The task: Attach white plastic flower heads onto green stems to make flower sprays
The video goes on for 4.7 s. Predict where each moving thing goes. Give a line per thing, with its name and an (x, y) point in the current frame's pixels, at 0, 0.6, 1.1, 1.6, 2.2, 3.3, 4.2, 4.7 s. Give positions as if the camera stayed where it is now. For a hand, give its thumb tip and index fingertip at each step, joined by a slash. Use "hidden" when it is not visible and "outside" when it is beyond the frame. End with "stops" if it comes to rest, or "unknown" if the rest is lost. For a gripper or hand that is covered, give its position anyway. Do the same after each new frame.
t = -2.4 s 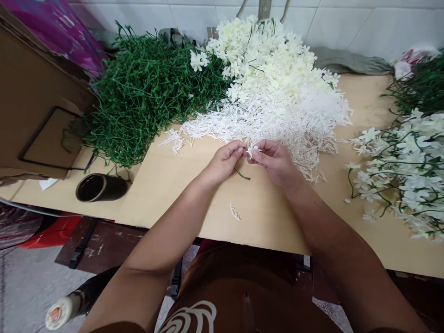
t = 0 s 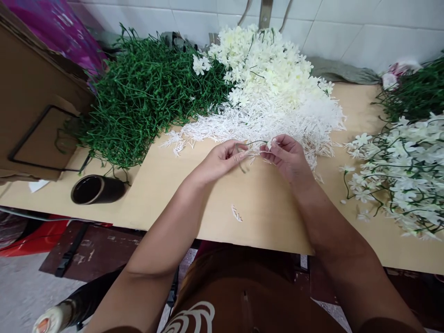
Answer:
green forked plastic stem: (248, 150) (252, 154) (246, 191) (247, 187) (247, 184) (239, 170) (236, 172) (236, 163)
white plastic flower head: (273, 144) (274, 152) (267, 207) (268, 201) (270, 193) (255, 178) (251, 179) (249, 162)
white plastic flower head: hidden hidden hidden hidden hidden (257, 120) (256, 117) (244, 143)
left hand: (251, 154)/(248, 150) (243, 147)/(245, 151) (254, 175)/(257, 178) (254, 171)/(256, 175) (254, 166)/(256, 169) (247, 149)/(249, 152) (251, 146)/(249, 149) (246, 139)/(238, 143)
right hand: (269, 145)/(274, 144) (271, 154)/(278, 155) (265, 142)/(263, 146) (248, 118)/(240, 118) (244, 109)/(241, 111) (255, 124)/(253, 123) (256, 117)/(254, 120) (245, 140)/(245, 147)

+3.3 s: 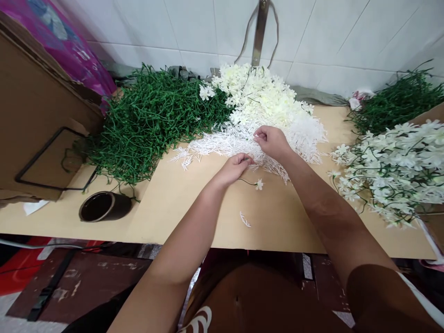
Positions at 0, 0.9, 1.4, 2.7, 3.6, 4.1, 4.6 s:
green forked plastic stem: (244, 179) (242, 181) (242, 173) stops
white plastic flower head: (259, 185) (256, 186) (253, 171) (250, 166) (251, 166) (250, 166) hidden
white plastic flower head: (256, 136) (255, 134) (248, 155) (246, 154) (249, 158) stops
left hand: (250, 160)/(253, 163) (254, 157)/(252, 161) (250, 152)/(243, 156) stops
right hand: (255, 139)/(253, 138) (255, 133)/(253, 136) (249, 153)/(248, 159) (245, 151)/(243, 155) (246, 152)/(251, 157) (250, 156)/(249, 158) (251, 158)/(250, 161)

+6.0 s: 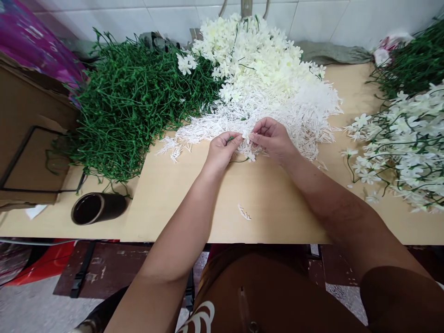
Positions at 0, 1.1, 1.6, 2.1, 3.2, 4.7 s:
green forked plastic stem: (238, 160) (239, 168) (237, 167) (237, 169) (238, 174) (238, 169)
white plastic flower head: (250, 155) (253, 174) (252, 172) (252, 174) (251, 182) (250, 174)
left hand: (250, 135)/(241, 139) (247, 140)/(244, 152) (247, 143)/(236, 154) (246, 146)/(236, 155) (251, 148)/(241, 157) (249, 150)/(239, 155)
right hand: (245, 137)/(255, 133) (247, 138)/(249, 140) (246, 139)/(248, 139) (240, 146)/(249, 143) (245, 149)/(249, 147) (244, 151)/(244, 147)

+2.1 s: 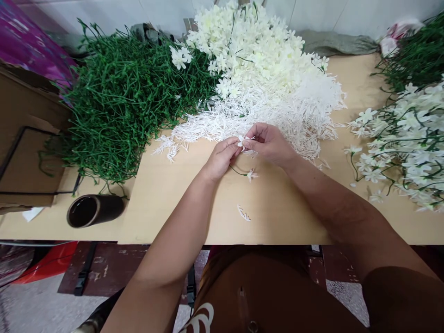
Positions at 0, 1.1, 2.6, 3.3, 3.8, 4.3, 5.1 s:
green forked plastic stem: (236, 168) (237, 174) (236, 169) outside hidden hidden hidden
white plastic flower head: (251, 174) (250, 182) (249, 174) outside hidden hidden hidden
white plastic flower head: (242, 142) (245, 144) (243, 145) outside hidden hidden hidden
left hand: (245, 144)/(235, 154) (250, 147)/(239, 157) (248, 149)/(237, 155) (254, 140)/(250, 148) (248, 144)/(252, 152) (247, 146)/(252, 150) (228, 136)/(235, 129)
right hand: (239, 145)/(248, 141) (243, 148)/(248, 145) (242, 150)/(243, 146) outside unknown

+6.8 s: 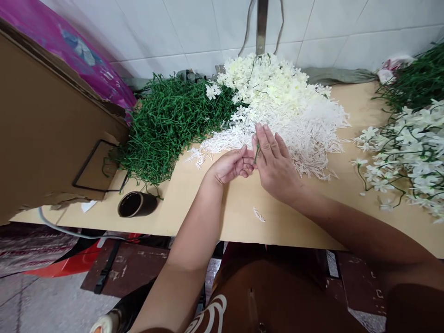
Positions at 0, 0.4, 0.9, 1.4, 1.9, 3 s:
green forked plastic stem: (257, 153) (254, 158) (252, 147) (255, 143) (234, 149) (246, 189)
left hand: (251, 142)/(256, 159) (247, 151)/(251, 144) (245, 137)/(251, 155) (245, 148)/(247, 159) (231, 134)/(230, 141) (256, 176)/(254, 176)
right hand: (260, 158)/(244, 133) (259, 162)/(248, 142) (256, 150)/(241, 129) (261, 146)/(246, 125) (257, 182)/(241, 172) (265, 156)/(262, 159)

